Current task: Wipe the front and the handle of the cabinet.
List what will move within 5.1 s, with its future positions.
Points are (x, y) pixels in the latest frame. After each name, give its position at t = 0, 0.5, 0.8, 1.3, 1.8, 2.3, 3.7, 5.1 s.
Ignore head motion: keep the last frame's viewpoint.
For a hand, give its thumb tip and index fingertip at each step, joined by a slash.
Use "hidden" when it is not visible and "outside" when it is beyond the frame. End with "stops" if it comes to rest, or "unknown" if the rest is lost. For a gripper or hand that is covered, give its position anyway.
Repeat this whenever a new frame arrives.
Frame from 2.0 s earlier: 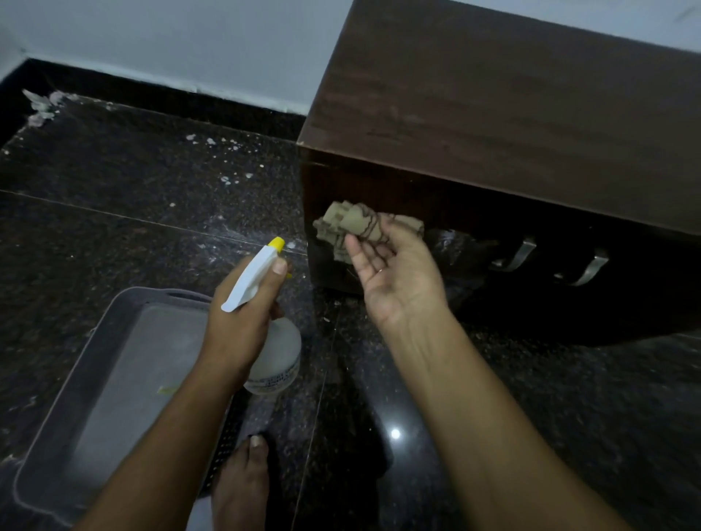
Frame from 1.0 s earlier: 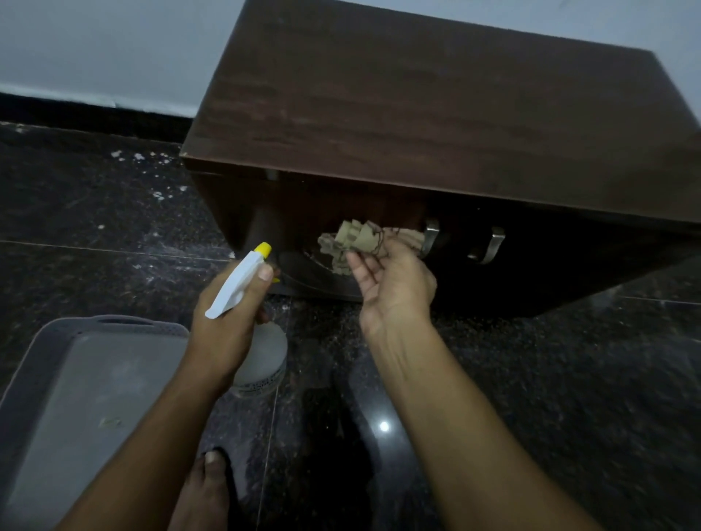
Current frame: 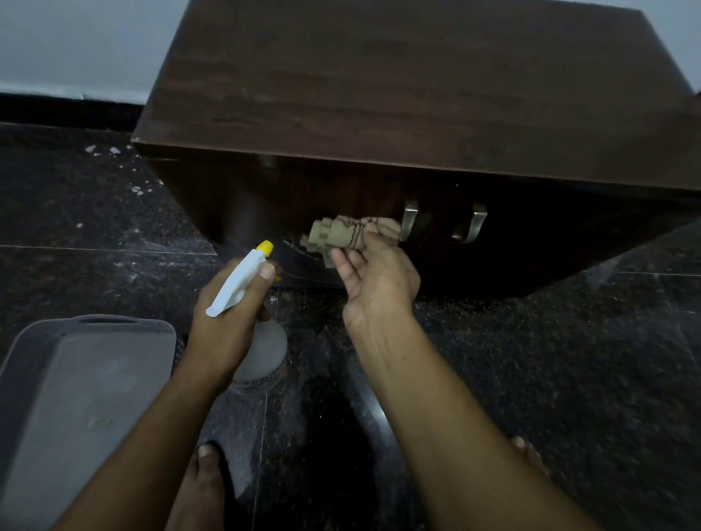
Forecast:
white spray bottle with yellow nozzle: (250, 320) (265, 318) (283, 320) (300, 316) (334, 317) (341, 314) (323, 313) (292, 316)
beige checked cloth: (346, 237) (363, 260) (419, 241) (427, 239) (431, 238) (425, 236) (431, 220) (376, 250)
left hand: (268, 270)/(278, 273) (282, 267)/(293, 262) (301, 269)/(308, 264) (324, 270)/(329, 273) (368, 273)/(362, 283) (376, 268)/(378, 279) (351, 268)/(347, 281) (320, 268)/(314, 283)
right hand: (360, 231)/(358, 231) (374, 257)/(377, 255) (417, 238)/(420, 243) (422, 240)/(419, 231) (427, 241)/(426, 234) (425, 235)/(426, 232) (415, 232)/(420, 222) (389, 255)/(398, 246)

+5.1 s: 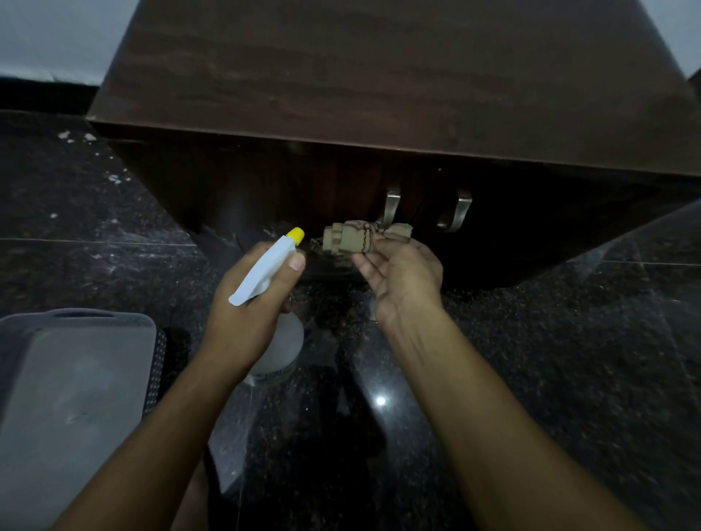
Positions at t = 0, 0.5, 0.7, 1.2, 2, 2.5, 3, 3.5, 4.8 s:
white spray bottle with yellow nozzle: (271, 307) (267, 306) (262, 301) (267, 306) (258, 314) (204, 325) (165, 330) (144, 335) (125, 336)
beige checked cloth: (359, 238) (362, 242) (385, 234) (412, 205) (357, 245) (313, 252) (247, 226) (275, 242) (195, 241)
left hand: (298, 256)/(294, 272) (297, 255)/(296, 265) (289, 250)/(285, 263) (293, 253)/(294, 263) (284, 267)/(285, 277) (225, 275)/(236, 274) (180, 277)/(195, 282) (157, 281)/(177, 280) (133, 282)/(145, 272)
right hand: (373, 243)/(383, 234) (374, 242)/(390, 230) (393, 225)/(402, 214) (395, 216)/(397, 201) (358, 252)/(365, 239) (323, 249)/(317, 238) (243, 228)/(254, 219) (282, 234)/(286, 228) (209, 246)/(212, 231)

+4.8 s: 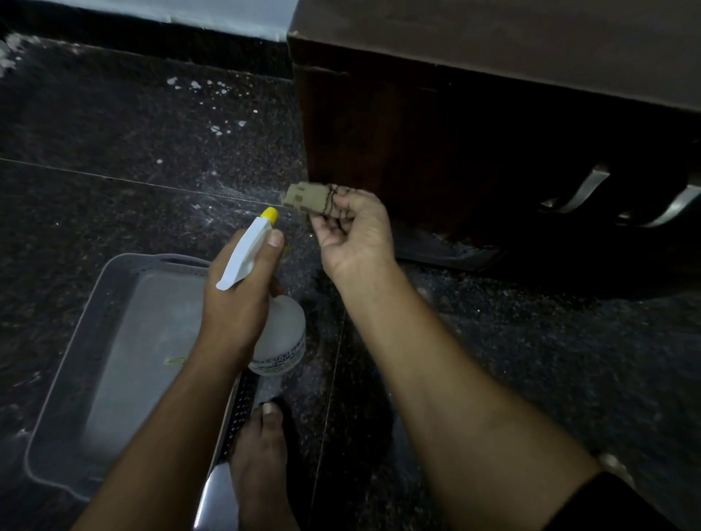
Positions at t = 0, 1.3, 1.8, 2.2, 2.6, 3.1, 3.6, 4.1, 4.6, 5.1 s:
white spray bottle with yellow nozzle: (262, 292) (258, 295) (280, 295) (307, 299) (336, 303) (353, 310) (377, 342) (371, 336) (355, 332) (343, 317)
beige checked cloth: (321, 200) (318, 198) (351, 223) (391, 236) (481, 244) (489, 254) (508, 259) (508, 260) (495, 259) (432, 253)
left hand: (277, 236)/(284, 227) (271, 239)/(280, 240) (296, 240)/(302, 245) (325, 246)/(332, 239) (357, 257)/(360, 246) (380, 267)/(376, 274) (411, 299)/(403, 310) (394, 291)/(393, 283) (374, 284)/(376, 272) (358, 270)/(357, 252)
right hand: (333, 208)/(341, 192) (326, 206)/(340, 195) (357, 224)/(367, 210) (396, 234)/(404, 222) (472, 241)/(484, 232) (494, 254)/(508, 245) (514, 258)/(528, 250) (517, 260)/(531, 252) (502, 257)/(502, 253) (437, 253)/(443, 245)

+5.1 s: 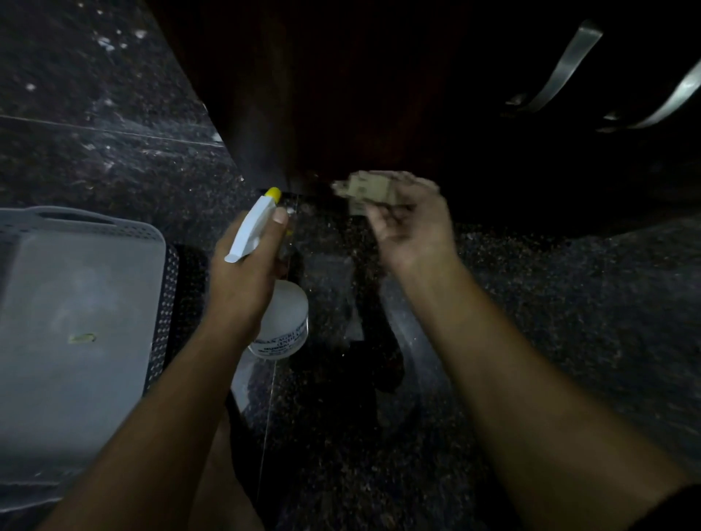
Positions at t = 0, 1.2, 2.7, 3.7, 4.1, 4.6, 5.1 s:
white spray bottle with yellow nozzle: (265, 274) (283, 268) (198, 273) (161, 260) (169, 260) stops
beige checked cloth: (378, 189) (419, 211) (269, 185) (232, 186) (229, 185) (220, 161) (200, 128)
left hand: (280, 213)/(277, 190) (295, 206)/(294, 184) (199, 202)/(192, 184) (160, 188)/(151, 176) (165, 190)/(160, 177) (162, 186)/(158, 181) (161, 184)/(163, 177)
right hand: (385, 190)/(391, 179) (437, 207)/(421, 191) (288, 184)/(275, 168) (256, 188)/(240, 174) (251, 188)/(236, 169) (243, 163)/(239, 143) (220, 134)/(214, 108)

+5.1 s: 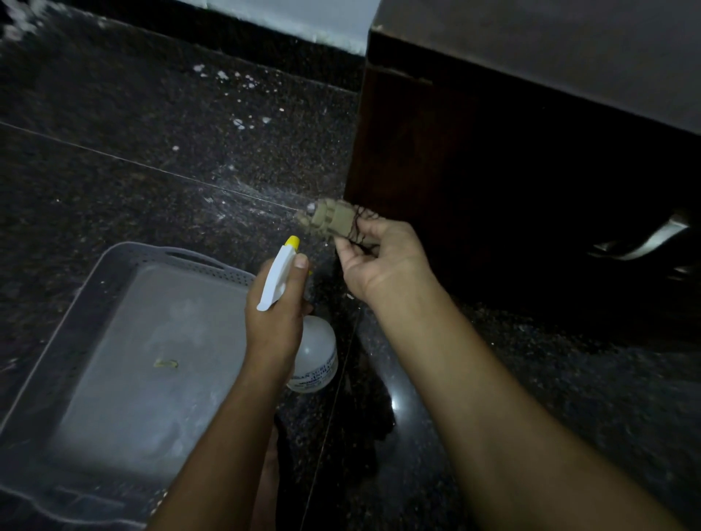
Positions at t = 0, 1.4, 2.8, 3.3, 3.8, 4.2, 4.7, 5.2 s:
white spray bottle with yellow nozzle: (294, 314) (317, 315) (426, 351) (423, 351) (432, 351) (437, 349) (436, 348) (426, 343)
beige checked cloth: (340, 220) (391, 273) (474, 291) (521, 330) (518, 335) (524, 328) (512, 300) (452, 282)
left hand: (300, 257)/(304, 253) (324, 260)/(330, 252) (449, 303)/(447, 308) (448, 305)/(442, 306) (454, 304)/(455, 306) (458, 301)/(463, 295) (460, 301)/(460, 302) (448, 296)/(446, 301)
right hand: (351, 225)/(358, 210) (395, 270)/(391, 257) (493, 287)/(491, 283) (534, 327)/(517, 311) (548, 340)/(543, 323) (558, 350)/(558, 316) (539, 310)/(540, 301) (477, 281)/(471, 273)

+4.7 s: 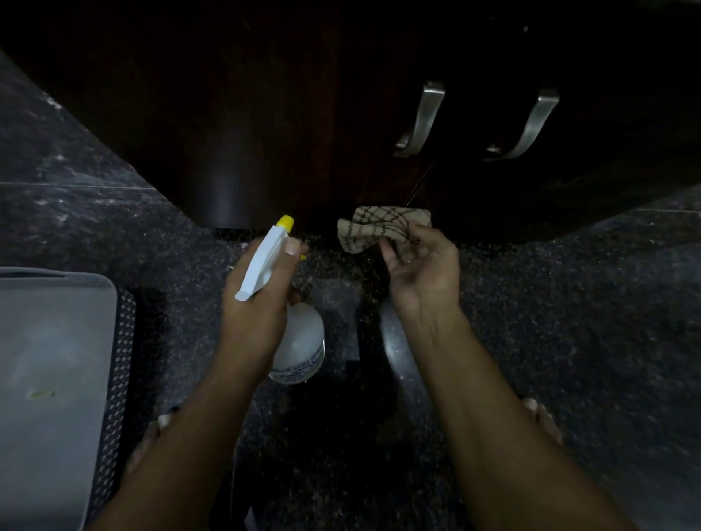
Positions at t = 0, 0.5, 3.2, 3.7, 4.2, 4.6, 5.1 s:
white spray bottle with yellow nozzle: (280, 300) (272, 298) hidden (134, 300) (246, 299) (170, 313) (127, 307)
beige checked cloth: (382, 227) (315, 224) hidden hidden (382, 228) (283, 209) (209, 205)
right hand: (405, 229)/(414, 220) (340, 216)/(334, 210) unknown

